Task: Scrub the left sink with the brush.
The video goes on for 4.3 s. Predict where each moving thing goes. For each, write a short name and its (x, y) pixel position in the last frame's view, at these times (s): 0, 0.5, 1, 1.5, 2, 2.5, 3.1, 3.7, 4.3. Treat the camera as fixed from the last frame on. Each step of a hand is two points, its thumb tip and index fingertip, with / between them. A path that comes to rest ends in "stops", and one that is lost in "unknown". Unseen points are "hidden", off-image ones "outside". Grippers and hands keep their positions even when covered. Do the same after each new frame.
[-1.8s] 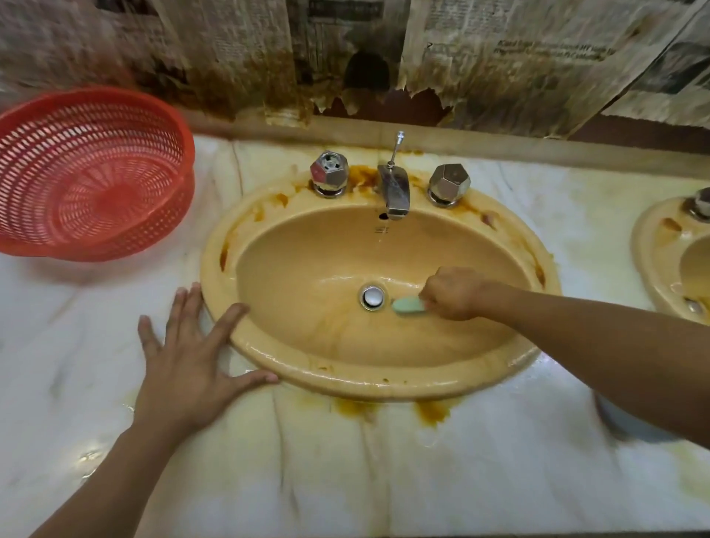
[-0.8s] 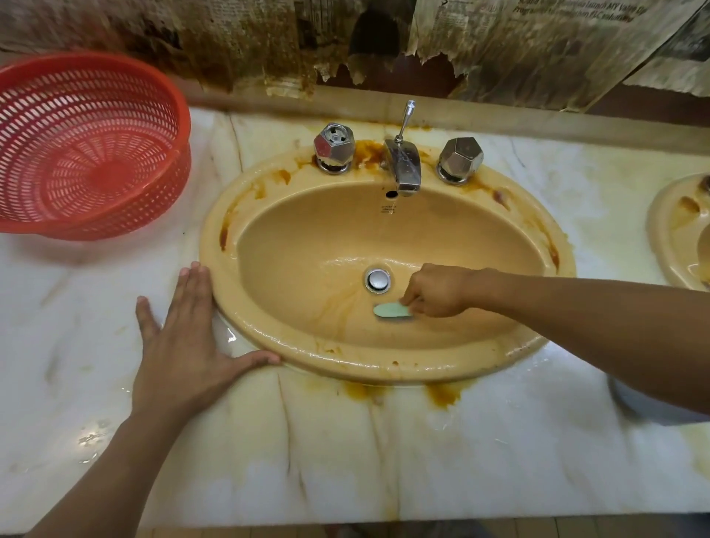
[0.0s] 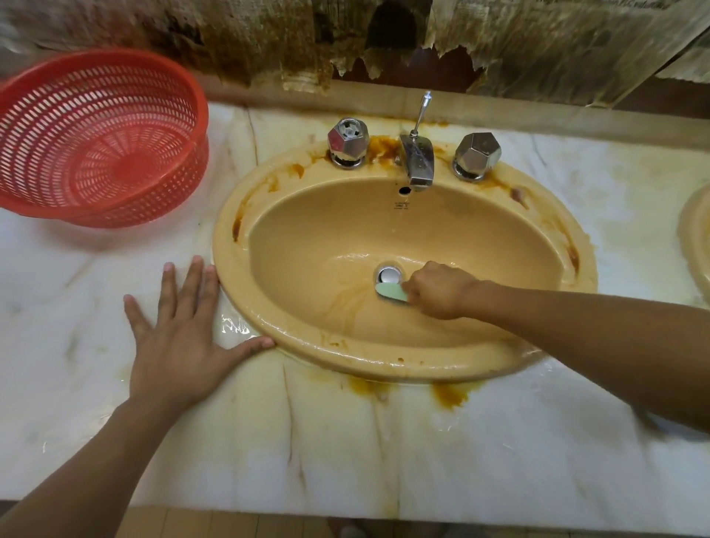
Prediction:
light green scrub brush: (397, 293) (412, 264) (415, 247) (425, 310) (406, 333) (500, 324) (509, 315) (515, 255) (499, 257)
right hand: (416, 294)/(416, 297) (426, 260)/(420, 258) (438, 248)/(430, 245) (441, 309)/(434, 308) (429, 334)/(419, 336) (515, 316)/(526, 325) (530, 310)/(521, 312) (533, 253)/(545, 255) (525, 243)/(520, 245)

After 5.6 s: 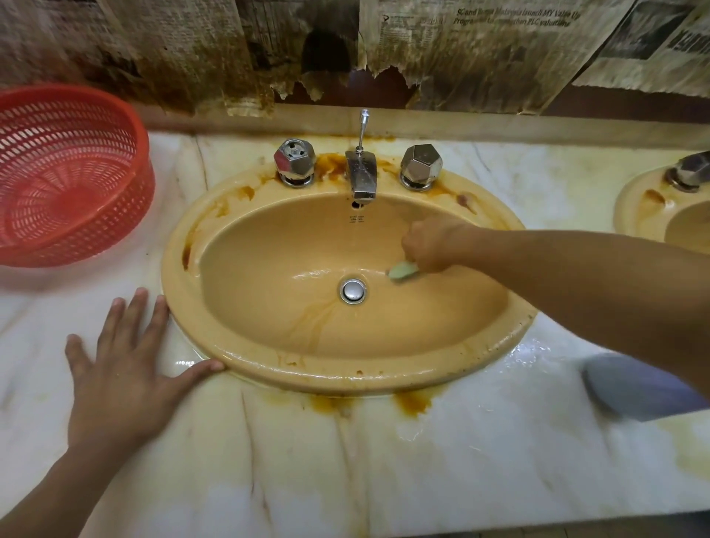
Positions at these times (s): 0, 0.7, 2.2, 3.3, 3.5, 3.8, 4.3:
light green scrub brush: (407, 270) (393, 226) (389, 320) (379, 296) (347, 284) (370, 278) (381, 261)
left hand: (214, 351)/(161, 298) (215, 352)/(161, 299) (211, 350)/(162, 298) (213, 351)/(162, 298) (212, 351)/(161, 300) (208, 350)/(162, 298) (372, 270)/(383, 291)
right hand: (417, 255)/(418, 252) (424, 212)/(415, 215) (401, 314)/(392, 310) (390, 290)/(382, 287) (363, 290)/(362, 284) (390, 279)/(384, 273) (387, 313)/(380, 287)

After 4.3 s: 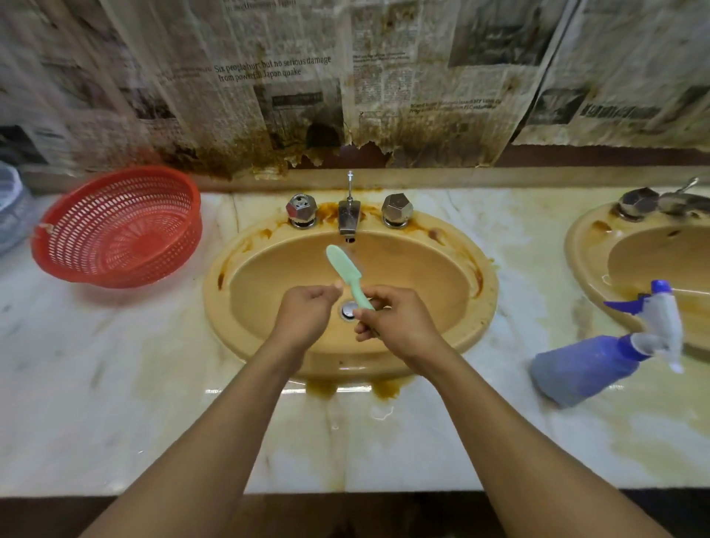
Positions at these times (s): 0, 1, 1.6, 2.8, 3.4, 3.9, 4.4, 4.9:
light green scrub brush: (351, 275) (375, 319) (347, 341) (308, 317) (354, 345) (267, 327) (288, 333) (259, 319)
left hand: (342, 281)/(350, 295) (357, 314)/(355, 334) (340, 332)/(316, 339) (301, 312)/(295, 304) (351, 342)/(335, 342) (269, 323)/(251, 322) (282, 329)/(268, 330) (238, 310)/(249, 309)
right hand: (355, 312)/(350, 293) (536, 307)/(543, 281) (502, 319)/(510, 299) stops

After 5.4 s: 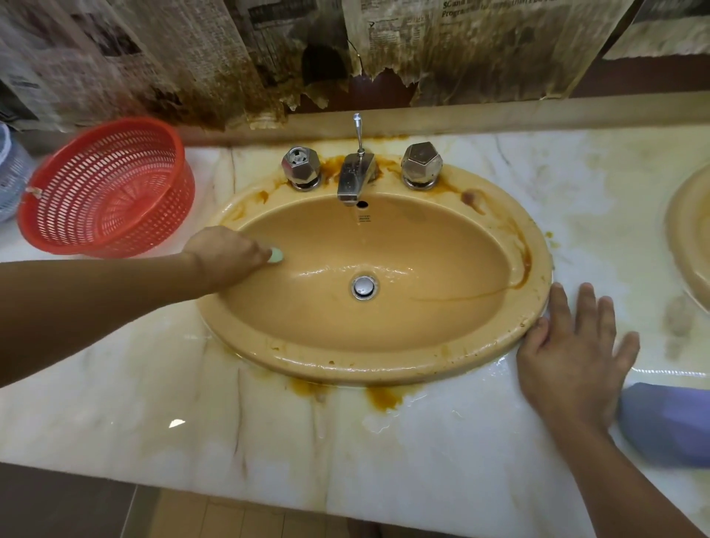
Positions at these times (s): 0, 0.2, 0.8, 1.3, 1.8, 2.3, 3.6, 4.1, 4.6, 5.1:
light green scrub brush: (273, 255) (312, 225) (329, 224) (331, 269) (368, 292) (337, 295) (354, 299) (364, 298) (269, 233) (352, 333)
left hand: (247, 256)/(261, 249) (280, 228)/(296, 212) (294, 219)/(313, 204) (306, 269)/(318, 261) (354, 294)/(359, 284) (327, 296)/(319, 287) (345, 303)/(336, 292) (355, 306)/(355, 297) (253, 229)/(261, 220) (339, 327)/(331, 325)

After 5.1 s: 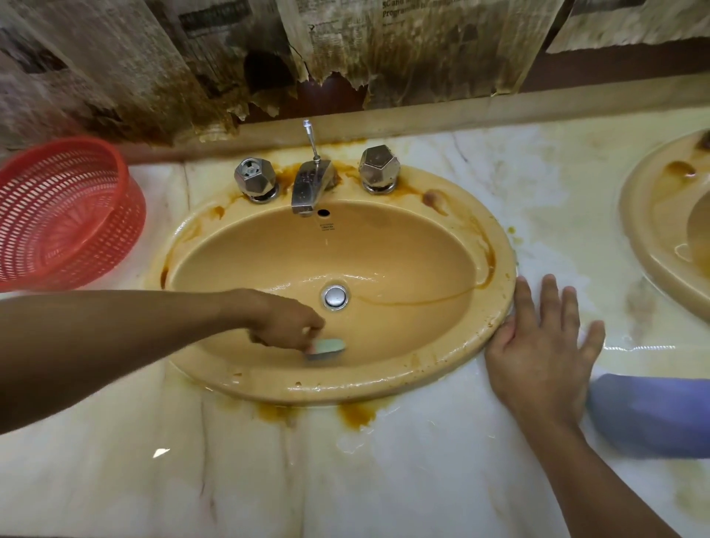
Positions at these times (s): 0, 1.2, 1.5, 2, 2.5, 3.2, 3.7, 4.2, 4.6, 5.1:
light green scrub brush: (322, 347) (422, 323) (447, 304) (252, 318) (299, 263) (339, 216) (340, 168) (343, 141) (334, 165) (331, 161)
left hand: (307, 342)/(299, 341) (415, 330)/(401, 331) (439, 311)/(425, 317) (264, 321)/(242, 314) (280, 263)/(286, 254) (341, 254)/(354, 230) (217, 282)/(217, 251) (130, 332)/(134, 299) stops
right hand: (518, 317)/(536, 282) (517, 317)/(536, 282) (516, 315)/(535, 280) (517, 317)/(534, 282) (517, 315)/(534, 282) (339, 236)/(328, 257) (347, 187)/(343, 200) (340, 160)/(357, 135) (339, 175)/(338, 185) (340, 168)/(338, 186)

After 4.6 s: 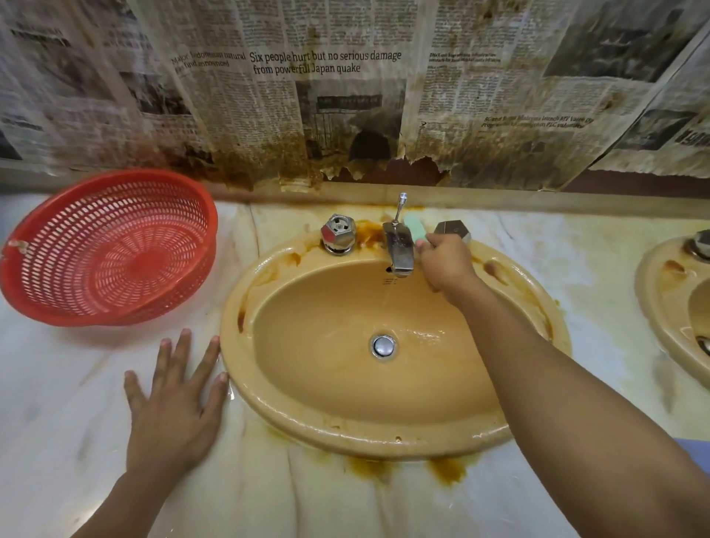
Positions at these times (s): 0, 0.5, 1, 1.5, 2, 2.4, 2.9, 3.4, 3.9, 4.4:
light green scrub brush: (417, 232) (414, 227) (416, 230) (409, 218) (431, 238) (424, 253) (426, 261) (431, 241) (419, 225) (428, 251)
right hand: (422, 241)/(416, 248) (423, 235)/(417, 249) (424, 240)/(420, 251) (422, 225)/(412, 229) (447, 238)/(440, 233) (445, 247)/(436, 251) (447, 260)/(434, 254) (446, 237)/(438, 236) (431, 225)/(427, 221) (448, 251)/(436, 246)

